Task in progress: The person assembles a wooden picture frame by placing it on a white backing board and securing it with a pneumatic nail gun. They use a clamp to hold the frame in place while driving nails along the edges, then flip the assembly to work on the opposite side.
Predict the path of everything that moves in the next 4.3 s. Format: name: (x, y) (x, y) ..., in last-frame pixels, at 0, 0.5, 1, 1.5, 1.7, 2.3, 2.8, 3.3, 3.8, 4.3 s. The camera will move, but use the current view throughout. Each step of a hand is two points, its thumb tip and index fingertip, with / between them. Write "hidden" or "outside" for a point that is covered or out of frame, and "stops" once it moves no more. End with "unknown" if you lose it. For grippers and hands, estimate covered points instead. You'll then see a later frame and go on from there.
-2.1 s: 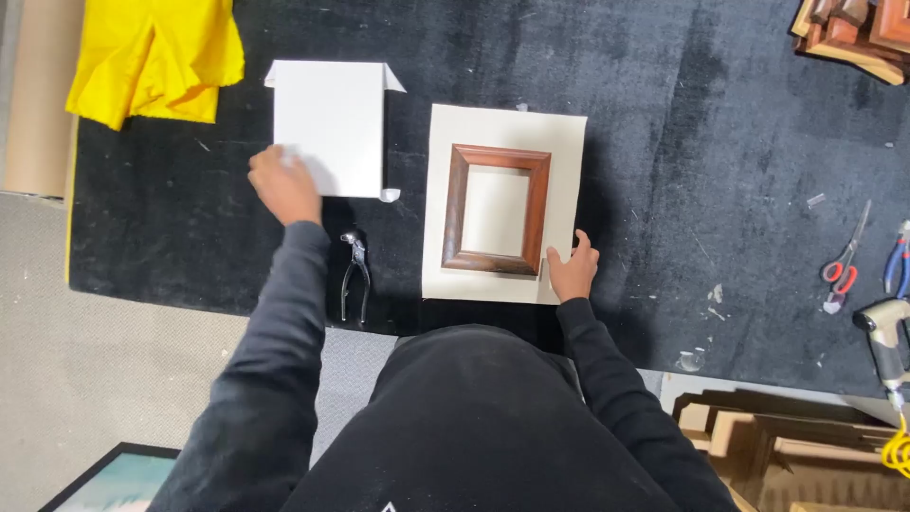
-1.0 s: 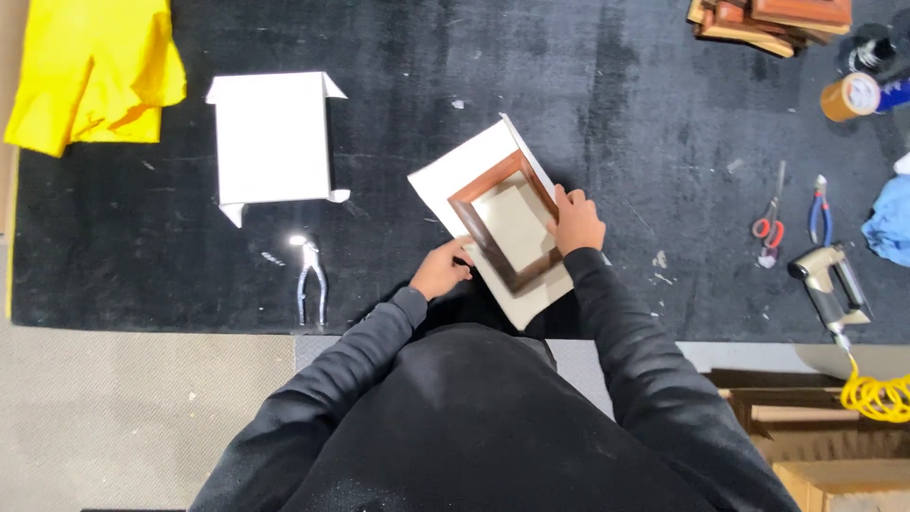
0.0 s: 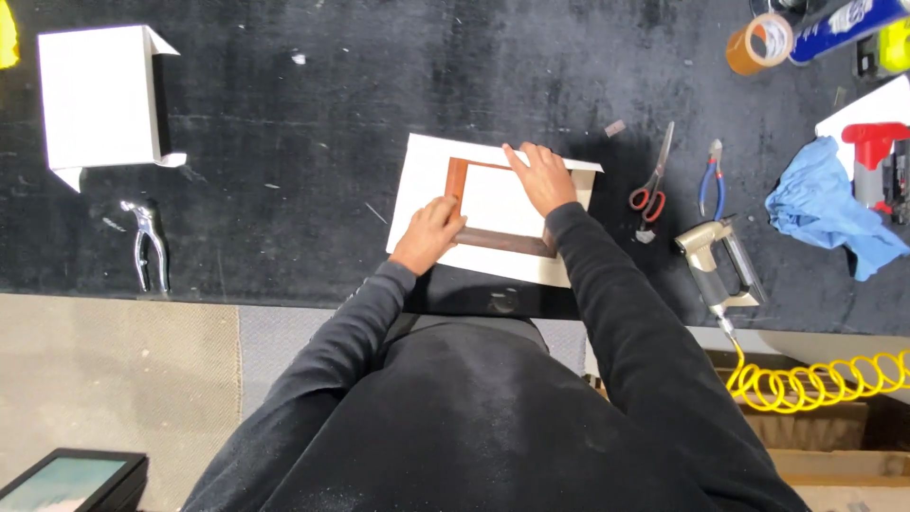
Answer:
white canvas backing sheet: (492, 209) (498, 204) (502, 204) (507, 206) (505, 206) (507, 196) (505, 196) (503, 204) stops
left hand: (452, 243)/(464, 218) (457, 246)/(464, 219) (497, 227)/(493, 171) (494, 169)/(506, 159) (496, 168)/(508, 157) (490, 174)/(509, 157) (501, 179)/(511, 152) (497, 236)/(507, 158) (497, 170)/(508, 153) (502, 156)/(512, 151)
right hand: (523, 166)/(506, 149) (531, 166)/(516, 159) (531, 174)/(520, 163) (537, 175)/(526, 166) (517, 260)/(507, 247) (523, 239)/(515, 232) (517, 233)/(512, 228) (524, 223)/(516, 222) (529, 252)/(523, 231) (533, 242)/(524, 229)

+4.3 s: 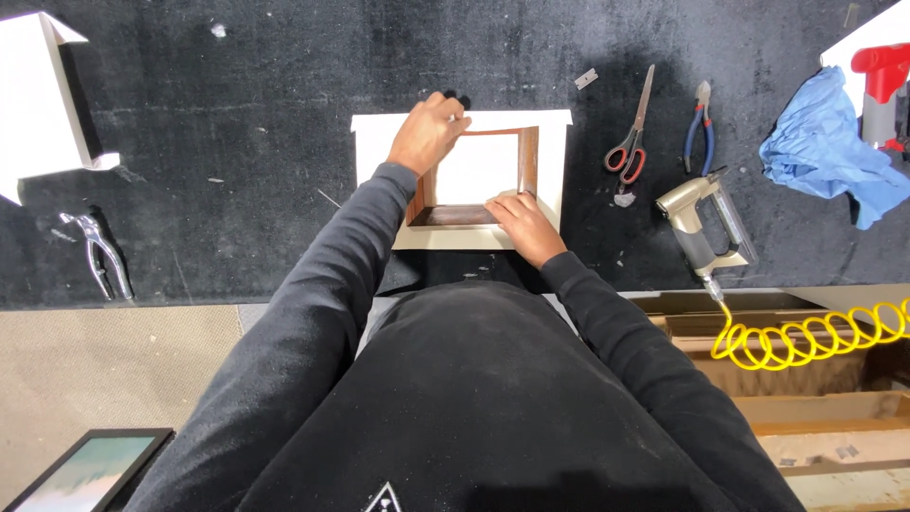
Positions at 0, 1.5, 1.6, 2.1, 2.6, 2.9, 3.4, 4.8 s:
pneumatic nail gun with yellow coiled hose: (704, 223) (704, 223) (704, 223) (704, 223) (704, 223) (704, 223) (704, 223) (684, 194)
left hand: (458, 123)/(467, 116) (437, 127)/(448, 131) (437, 129)/(448, 133) (435, 131)/(445, 133) (444, 168)/(446, 132) (445, 170)/(446, 132) (460, 215)/(445, 140) (452, 214)/(454, 145)
right hand: (498, 217)/(487, 204) (493, 223)/(485, 200) (494, 223)/(486, 202) (496, 221)/(489, 203) (488, 253)/(480, 235) (483, 221)/(492, 221) (488, 200)/(491, 202) (671, 204)/(691, 211)

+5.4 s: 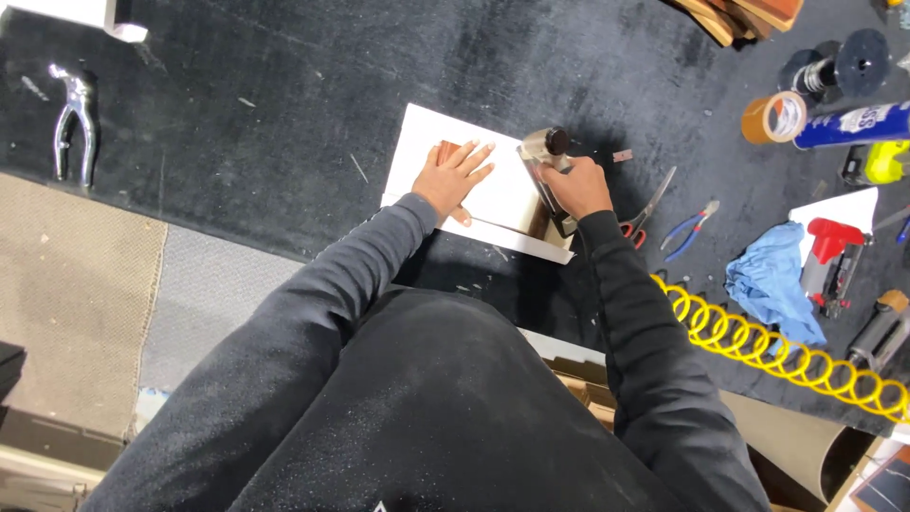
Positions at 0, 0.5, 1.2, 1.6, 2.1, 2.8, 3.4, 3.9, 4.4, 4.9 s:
brown wooden picture frame: (495, 188) (494, 189) (496, 189) (495, 188) (491, 188) (492, 191) (490, 193) (488, 192) (495, 192) (522, 177)
white canvas backing sheet: (489, 183) (489, 184) (491, 185) (489, 184) (487, 185) (485, 188) (485, 188) (482, 184) (491, 188) (529, 189)
pneumatic nail gun with yellow coiled hose: (550, 168) (549, 171) (607, 278) (636, 307) (588, 300) (592, 193) (550, 186) (486, 148) (616, 258) (657, 347)
left hand: (467, 229)/(493, 168) (467, 231)/(494, 167) (465, 227)/(490, 177) (471, 223)/(470, 218) (470, 222)/(466, 219) (470, 223)/(475, 222) (474, 222)/(475, 223) (476, 222)/(477, 220) (478, 242)/(485, 215) (515, 221)/(514, 196)
right hand: (543, 172)/(549, 187) (541, 175)/(550, 189) (593, 282)/(600, 292) (612, 312)/(642, 312) (576, 309)/(584, 313) (582, 195)/(591, 214) (540, 188)/(553, 195) (484, 160)/(493, 165) (594, 270)/(621, 248) (617, 279)/(654, 274)

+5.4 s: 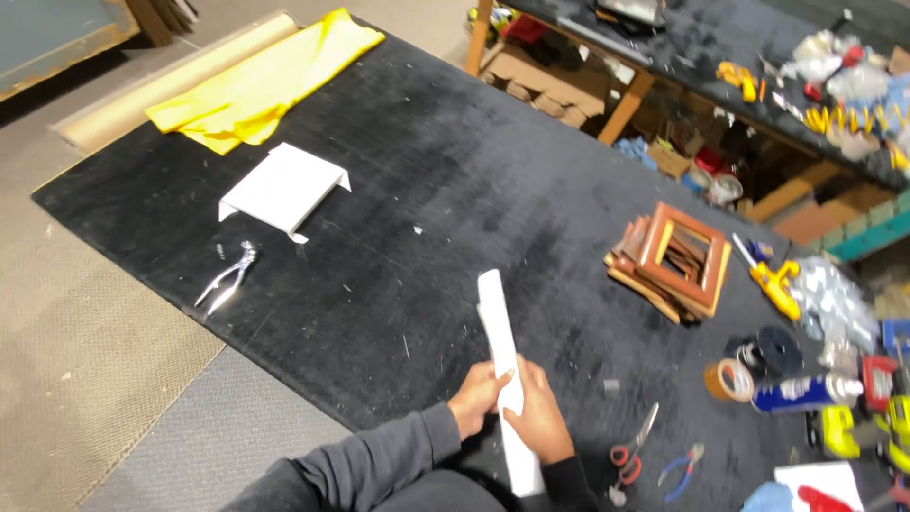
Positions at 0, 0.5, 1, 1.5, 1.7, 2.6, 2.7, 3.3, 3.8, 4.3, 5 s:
brown wooden picture frame: (498, 377) (508, 372) (513, 365) stops
white canvas backing sheet: (508, 377) (519, 365) (521, 355) stops
silver canvas clamp pliers: (227, 277) (227, 277) (227, 277) (240, 268) (243, 273) (444, 395) (462, 409) (498, 401) (505, 384) (503, 381) (496, 382)
left hand: (514, 368)/(514, 380) (523, 373)/(524, 376) (279, 307)/(223, 290) (239, 295)/(239, 281) (257, 302)/(223, 283) (460, 433)/(444, 415) (470, 446)/(467, 430) (494, 436)/(500, 408) (502, 418)/(500, 402) (506, 410)/(497, 406) (491, 398)/(492, 400)
right hand: (508, 407)/(510, 354) (533, 388)/(534, 350) (549, 374)/(534, 352) (545, 368)/(529, 345) (545, 371)/(532, 346) (541, 363)/(534, 341) (541, 364)/(537, 344) (548, 374)/(537, 351) stops

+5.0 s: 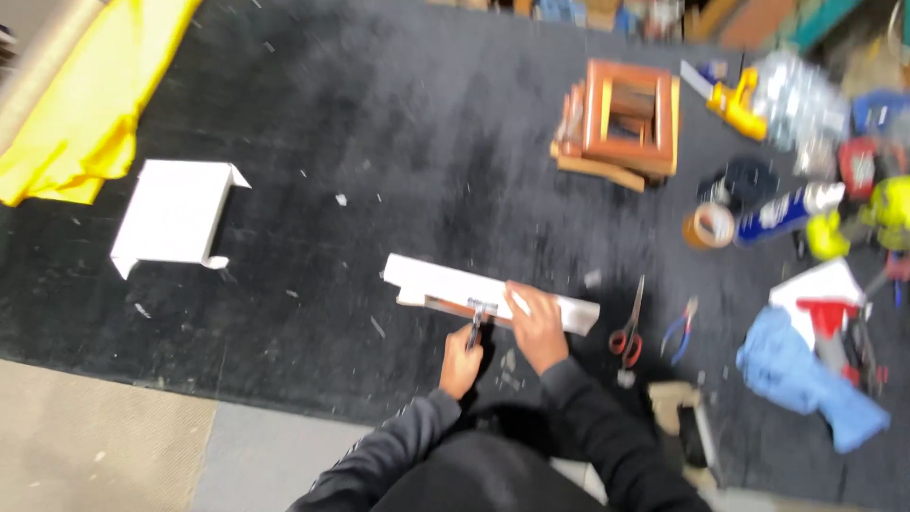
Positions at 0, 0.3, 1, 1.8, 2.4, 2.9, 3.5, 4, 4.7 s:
pneumatic nail gun with yellow coiled hose: (682, 430) (682, 430) (682, 430) (682, 430) (682, 430) (682, 430) (680, 424) (623, 394) (498, 333)
silver canvas clamp pliers: (475, 327) (478, 321) (478, 312) (476, 319) (481, 304) (475, 324) (477, 323) (479, 321) (475, 310)
left hand: (475, 345)/(476, 347) (476, 342)/(477, 342) (471, 330)/(483, 320) (475, 353)/(472, 348) (475, 315)/(491, 305) (471, 343)/(472, 343) (470, 344)/(472, 344) (472, 344)/(474, 344) (479, 334)/(478, 344)
right hand: (512, 308)/(504, 292) (513, 301)/(506, 288) (503, 322)/(494, 316) (508, 297)/(502, 306) (514, 295)/(520, 287) (508, 308)/(501, 316) (646, 438)/(684, 411) (615, 419)/(625, 405) (475, 360)/(496, 343)

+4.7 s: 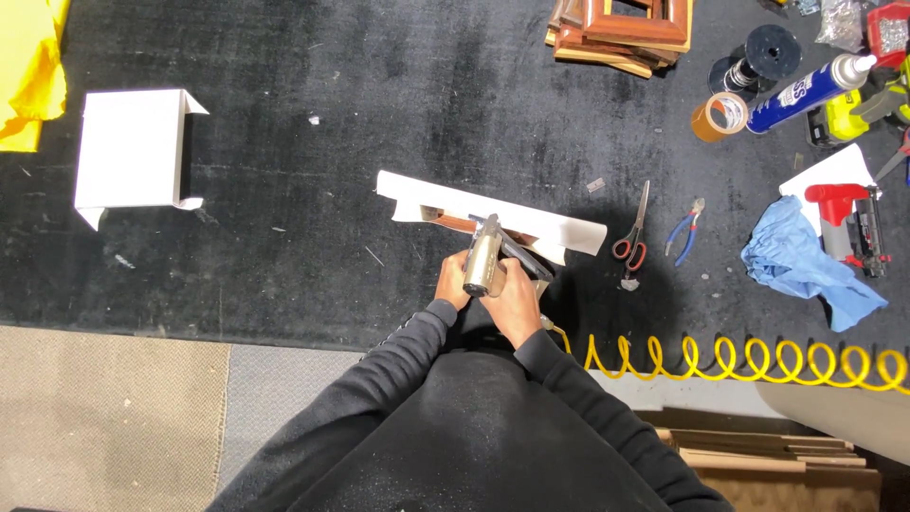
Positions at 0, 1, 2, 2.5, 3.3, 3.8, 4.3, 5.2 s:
pneumatic nail gun with yellow coiled hose: (500, 262) (491, 259) (576, 318) (635, 306) (635, 306) (635, 306) (635, 306) (565, 313)
silver canvas clamp pliers: (473, 239) hidden (470, 255) (465, 256) (506, 247) stops
left hand: (479, 262)/(479, 272) (487, 264)/(489, 260) (466, 277)/(468, 278) (463, 282)/(464, 283) (513, 284)/(513, 273) (505, 274)/(505, 270) (504, 268)/(505, 269) (496, 273)/(500, 269)
right hand: (478, 290)/(499, 271) (478, 293)/(491, 263) (559, 349)/(569, 314) (600, 279)/(622, 240) (558, 235)/(540, 197) (558, 225)/(542, 199) (566, 236)/(583, 197) (560, 338)/(570, 328)

